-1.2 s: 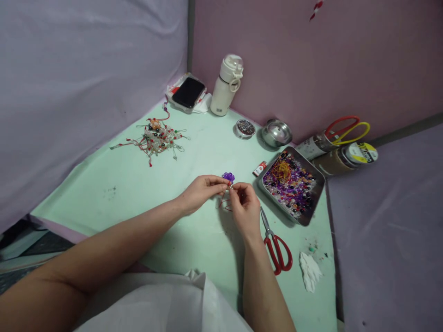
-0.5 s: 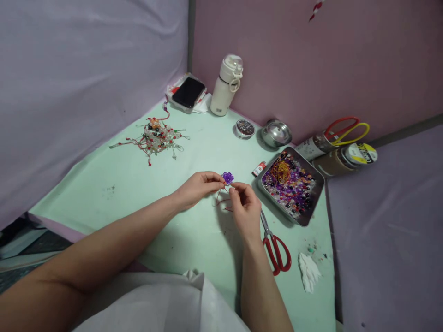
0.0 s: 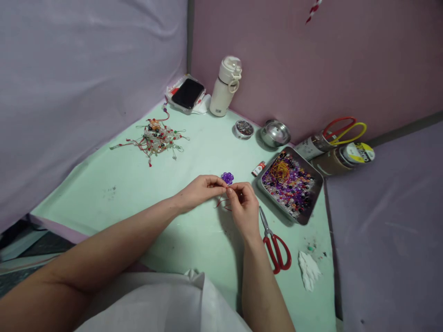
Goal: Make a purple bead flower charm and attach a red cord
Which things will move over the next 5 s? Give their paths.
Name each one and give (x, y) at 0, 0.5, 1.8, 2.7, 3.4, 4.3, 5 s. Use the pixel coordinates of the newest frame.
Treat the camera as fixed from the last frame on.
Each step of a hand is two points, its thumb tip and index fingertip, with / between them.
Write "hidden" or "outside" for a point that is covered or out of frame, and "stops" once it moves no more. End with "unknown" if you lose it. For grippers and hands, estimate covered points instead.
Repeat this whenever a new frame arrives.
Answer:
left hand: (228, 190)/(228, 190) (225, 187)/(227, 188) (227, 190)/(226, 194) (226, 192)/(229, 196) (226, 189)/(229, 193) (226, 188)/(228, 189) (227, 197)/(230, 200)

